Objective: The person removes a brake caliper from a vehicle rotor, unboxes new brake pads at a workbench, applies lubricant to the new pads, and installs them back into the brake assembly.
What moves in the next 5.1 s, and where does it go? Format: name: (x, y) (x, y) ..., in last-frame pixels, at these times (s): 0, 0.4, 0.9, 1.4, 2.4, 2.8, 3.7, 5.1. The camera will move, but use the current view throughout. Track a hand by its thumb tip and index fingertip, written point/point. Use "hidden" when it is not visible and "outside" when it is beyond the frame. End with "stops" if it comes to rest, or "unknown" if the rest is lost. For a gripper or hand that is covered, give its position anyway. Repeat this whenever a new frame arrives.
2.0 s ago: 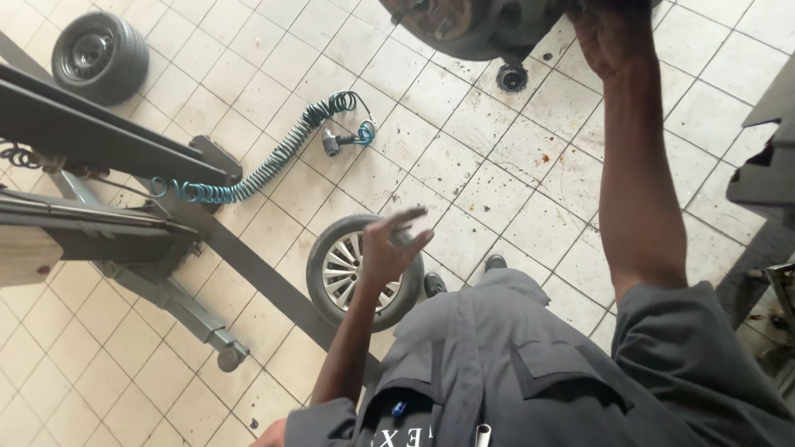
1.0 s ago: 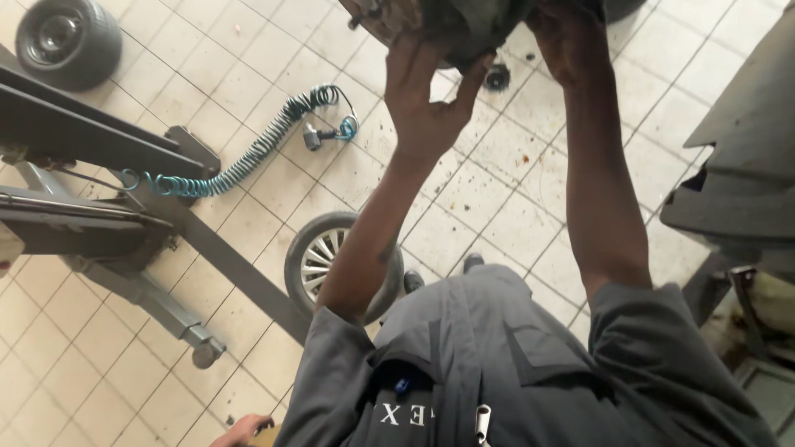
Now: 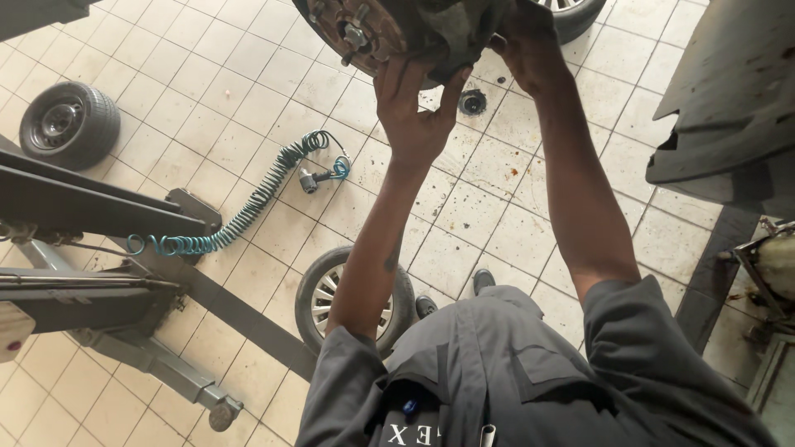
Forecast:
brake caliper: (457, 31) (458, 24) (460, 25) (463, 27) (468, 19) (479, 18) (495, 6) outside
small caliper bolt: hidden hidden hidden hidden hidden hidden outside (506, 28)
left hand: (464, 68)/(443, 55) (468, 66)/(444, 54) (465, 66)/(442, 53) (474, 71)/(444, 48) (474, 64)/(445, 50) (498, 58)/(464, 53) (516, 55)/(475, 47) outside
right hand: (501, 17)/(493, 6) (503, 18)/outside (501, 17)/outside (500, 14)/(492, 1) (504, 10)/outside (534, 6)/outside outside (514, 28)/(519, 37)

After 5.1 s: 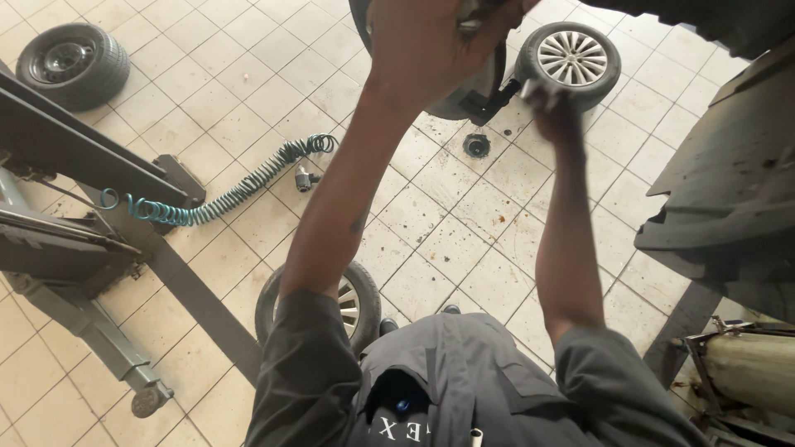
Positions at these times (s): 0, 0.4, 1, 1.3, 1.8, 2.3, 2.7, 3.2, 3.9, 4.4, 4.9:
brake caliper: (478, 15) (519, 38) (565, 65) (543, 63) hidden hidden hidden hidden hidden hidden hidden
small caliper bolt: (529, 89) (519, 212) (506, 361) (514, 411) outside outside outside outside hidden hidden hidden
right hand: (536, 91)/(538, 100) (484, 266)/(483, 273) (508, 349)/(495, 352) (518, 405)/(507, 401) outside outside outside outside outside outside outside

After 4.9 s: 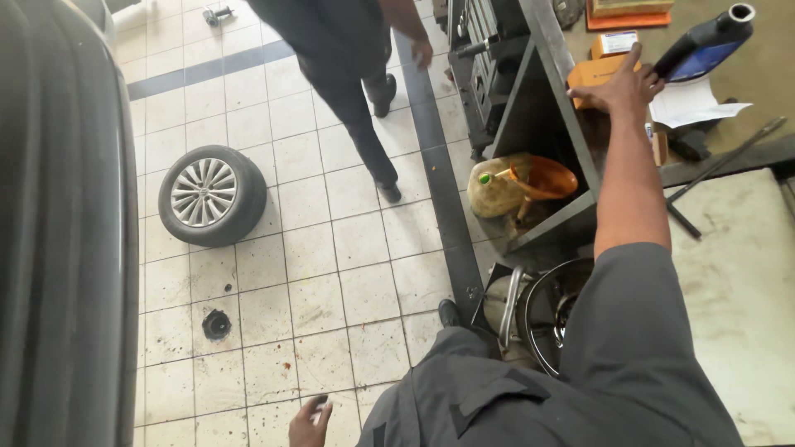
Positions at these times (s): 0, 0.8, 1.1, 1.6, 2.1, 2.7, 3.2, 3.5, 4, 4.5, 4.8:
orange brake pad box: (599, 79) outside outside outside outside outside outside outside outside outside outside
left hand: (334, 398)/(327, 390) outside outside outside outside outside outside outside outside outside outside
right hand: (568, 95)/(643, 40) outside outside outside outside outside outside outside outside outside outside

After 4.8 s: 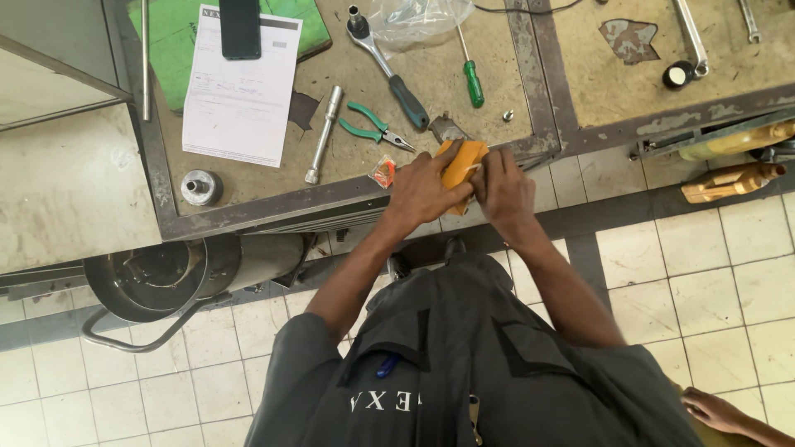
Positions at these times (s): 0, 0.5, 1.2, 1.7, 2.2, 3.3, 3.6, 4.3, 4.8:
orange brake pad box: (461, 171) (464, 173) (467, 172) (472, 169) (447, 156) (470, 220) (460, 218) (350, 216) (305, 189)
strip of clear tape: hidden (484, 183) (503, 187) (524, 186) hidden (595, 72) stops
small orange grease sachet: hidden hidden hidden hidden hidden hidden hidden (374, 203) (329, 180)
left hand: (471, 189)/(458, 139) (476, 195)/(466, 146) (465, 200)/(466, 145) (470, 184)/(459, 136) (421, 154)/(437, 153) (476, 238)/(471, 170) (441, 234)/(438, 168) (313, 234)/(347, 231) (253, 181)/(291, 196)
right hand: (475, 169)/(485, 164) (481, 190)/(496, 173) (522, 172)/(542, 174) (495, 175)/(488, 187) (592, 140)/(649, 94) (473, 258)/(486, 182) (461, 256)/(484, 179) (357, 275)/(368, 183) (317, 193)/(320, 167)

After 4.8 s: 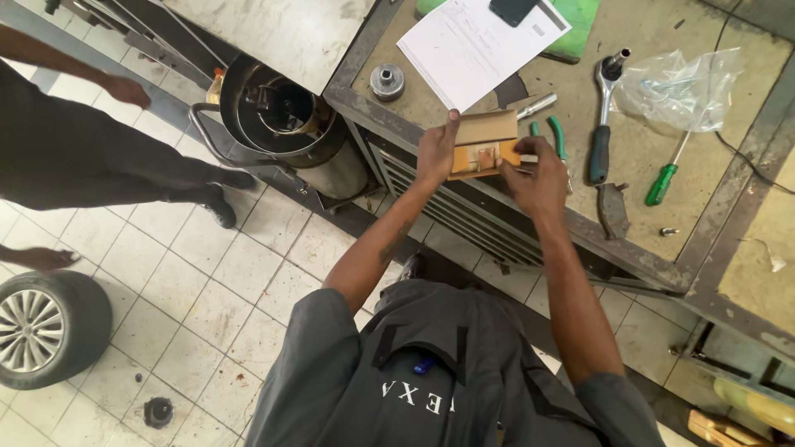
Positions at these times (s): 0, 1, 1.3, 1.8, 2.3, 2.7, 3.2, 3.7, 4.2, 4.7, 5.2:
orange brake pad box: (484, 149) (484, 145) (490, 146) (491, 143) (495, 143) (494, 145) (494, 145) (489, 149) (488, 143) (511, 153) (678, 235)
small orange grease sachet: (487, 158) (606, 167) (649, 170) stops
brown corrugated cardboard insert: hidden (483, 153) (491, 154) (484, 140) (492, 140) (490, 144) (491, 147) (481, 167) (473, 159) hidden hidden
left hand: (456, 110)/(457, 145) (475, 166)/(451, 100) (470, 153)/(461, 94) (451, 127)/(461, 106) (452, 130)/(471, 121) (491, 153)/(476, 119) (485, 151)/(473, 125) (456, 159)/(464, 154) (502, 200)/(458, 136) (524, 180)/(508, 107) (654, 253)/outside
right hand: (499, 160)/(519, 144) (554, 150)/(570, 135) (573, 160)/(585, 144) (505, 148)/(512, 140) (519, 156)/(509, 133) (521, 166)/(519, 130) (527, 161)/(535, 139) (514, 161)/(510, 146) (503, 164)/(503, 135) (528, 172)/(541, 139) (696, 246)/(707, 217)

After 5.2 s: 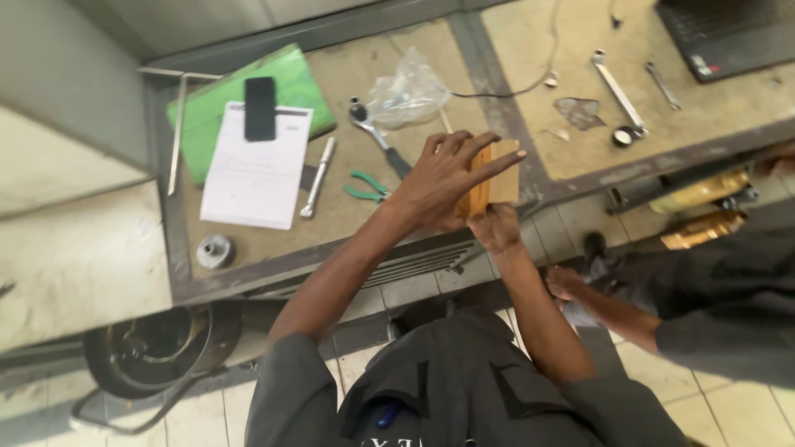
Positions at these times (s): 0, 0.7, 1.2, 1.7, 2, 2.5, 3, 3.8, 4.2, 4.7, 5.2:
orange brake pad box: (487, 180) (579, 101) (494, 79) (481, 87) stops
brown corrugated cardboard insert: hidden hidden (622, 43) (580, 65) stops
new dark grey brake pad: hidden hidden (564, 131) (560, 138) (552, 142) (574, 150) (573, 157) stops
new dark grey brake pad: hidden hidden (582, 119) (583, 124) (583, 135) (595, 148) (661, 157) (679, 227) (628, 276) (633, 292) (619, 155)
new dark grey brake pad: hidden hidden (601, 105) (599, 111) (602, 119) (608, 110) (596, 138) (606, 179) (557, 131) (555, 122) (488, 216)
new dark grey brake pad: hidden hidden (586, 124) (575, 139) (581, 144) stops
left hand: (467, 219)/(523, 155) (590, 138)/(623, 64) (518, 91)/(511, 51) (572, 138)/(551, 110) (560, 143)/(549, 122) (591, 143)/(592, 126) (580, 146)/(586, 130) (598, 177)/(600, 167) (546, 121)/(556, 111) (550, 129)/(549, 116) (484, 208)/(489, 198)
right hand: (495, 183)/(486, 158) (611, 124)/(584, 113) (576, 126)/(589, 99) (581, 129)/(596, 100) (598, 130)/(607, 108) (569, 167)/(580, 134) (651, 153)/(648, 161) (648, 219)/(677, 212) (604, 264)/(617, 262) (609, 283)/(636, 279) (619, 170)/(616, 142)

